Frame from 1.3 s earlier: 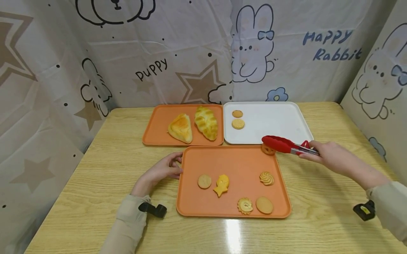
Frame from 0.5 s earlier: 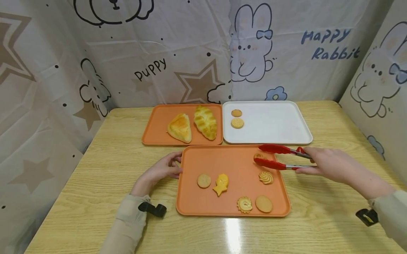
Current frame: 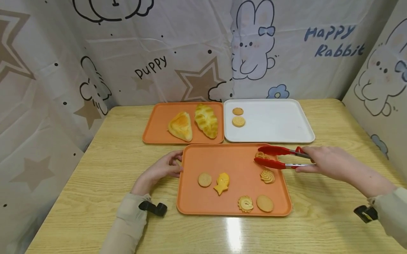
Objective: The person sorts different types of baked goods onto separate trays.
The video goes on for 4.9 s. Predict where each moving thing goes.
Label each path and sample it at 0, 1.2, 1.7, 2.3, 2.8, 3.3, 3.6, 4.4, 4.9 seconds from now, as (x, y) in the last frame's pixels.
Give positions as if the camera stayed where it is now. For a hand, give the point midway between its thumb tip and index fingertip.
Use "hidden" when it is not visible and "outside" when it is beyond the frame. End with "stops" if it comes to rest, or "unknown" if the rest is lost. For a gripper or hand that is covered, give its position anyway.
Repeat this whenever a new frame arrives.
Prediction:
red-tipped metal tongs: (287, 159) (270, 136) (261, 133) (262, 135) (262, 152) (260, 171) (257, 182) (257, 180) (262, 175)
pretzel-shaped cookie: (262, 157) (246, 133) (238, 131) stops
yellow fish-shaped cookie: (223, 183) (223, 183) (223, 183) (223, 183) (223, 183) (223, 183) (223, 183) (226, 180) (234, 176)
right hand: (297, 164) (279, 141) (268, 137) (269, 139) (272, 156) (267, 171) (263, 180) (262, 180) (268, 176)

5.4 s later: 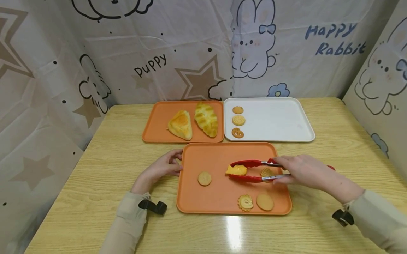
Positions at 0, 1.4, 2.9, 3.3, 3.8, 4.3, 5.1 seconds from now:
red-tipped metal tongs: (266, 171) (277, 129) (273, 117) (276, 115) (273, 124) (264, 135) (254, 156)
yellow fish-shaped cookie: (237, 170) (256, 125) (254, 111) stops
right hand: (270, 171) (284, 135) (278, 122) (281, 122) (279, 130) (271, 139) (258, 158)

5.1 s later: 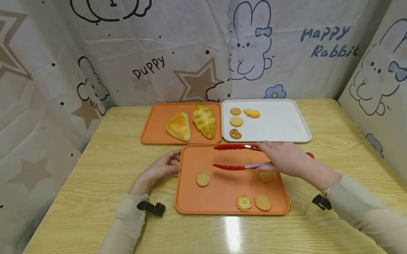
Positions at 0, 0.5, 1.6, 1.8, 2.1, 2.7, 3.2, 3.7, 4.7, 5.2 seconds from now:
red-tipped metal tongs: (251, 157) (243, 174) (235, 167) (238, 162) (243, 156) (243, 158) (248, 154) (260, 143) (277, 132) (279, 131)
small round tan cookie: (203, 179) (203, 179) (203, 166) (206, 160) (212, 156) (214, 157) (218, 153) (231, 138) (252, 126) (253, 125)
right hand: (255, 159) (245, 173) (243, 170) (246, 166) (251, 161) (250, 161) (254, 157) (267, 147) (282, 137) (284, 136)

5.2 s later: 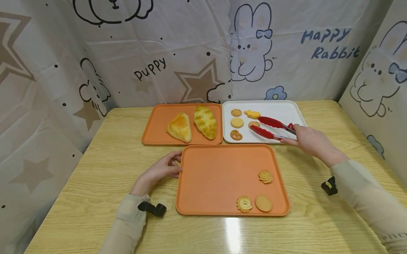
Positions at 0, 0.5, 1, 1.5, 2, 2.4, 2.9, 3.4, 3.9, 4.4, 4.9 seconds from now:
red-tipped metal tongs: (280, 132) (282, 138) (285, 152) (291, 164) (300, 178) (298, 180) (296, 172) (293, 154) (291, 139) (292, 145) (287, 166)
ridged swirl butter cookie: (265, 177) (265, 177) (265, 177) (265, 177) (265, 177) (266, 177) (266, 168) (265, 149) (261, 136) stops
right hand: (284, 138) (288, 145) (293, 158) (301, 169) (308, 181) (307, 183) (305, 175) (301, 160) (300, 147) (299, 152) (295, 169)

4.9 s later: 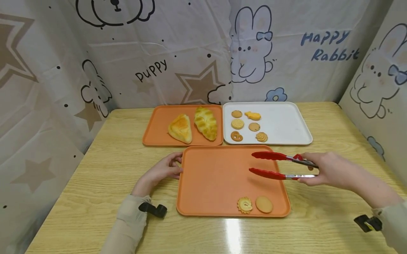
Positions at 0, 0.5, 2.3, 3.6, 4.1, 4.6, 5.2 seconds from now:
red-tipped metal tongs: (287, 167) (281, 192) (281, 167) (295, 137) (296, 138) (299, 139) (298, 168)
scalloped cookie with cashew: (245, 205) (245, 205) (247, 163) (269, 129) stops
right hand: (296, 170) (288, 190) (288, 170) (302, 143) (302, 143) (307, 148) (307, 175)

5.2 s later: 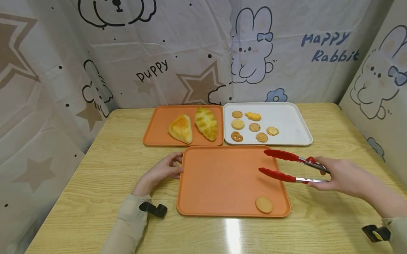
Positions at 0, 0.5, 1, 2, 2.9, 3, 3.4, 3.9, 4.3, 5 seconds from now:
red-tipped metal tongs: (298, 169) (297, 192) (293, 186) (293, 191) (290, 175) (291, 171) (295, 156) (296, 140) (296, 131) (291, 126)
smooth oval tan cookie: (265, 205) (265, 205) (258, 201) (257, 191) (257, 171) (259, 166) (265, 149) (270, 131) (272, 122) (271, 118)
right hand: (308, 175) (306, 193) (301, 188) (300, 193) (299, 180) (299, 177) (303, 162) (304, 149) (302, 139) (296, 134)

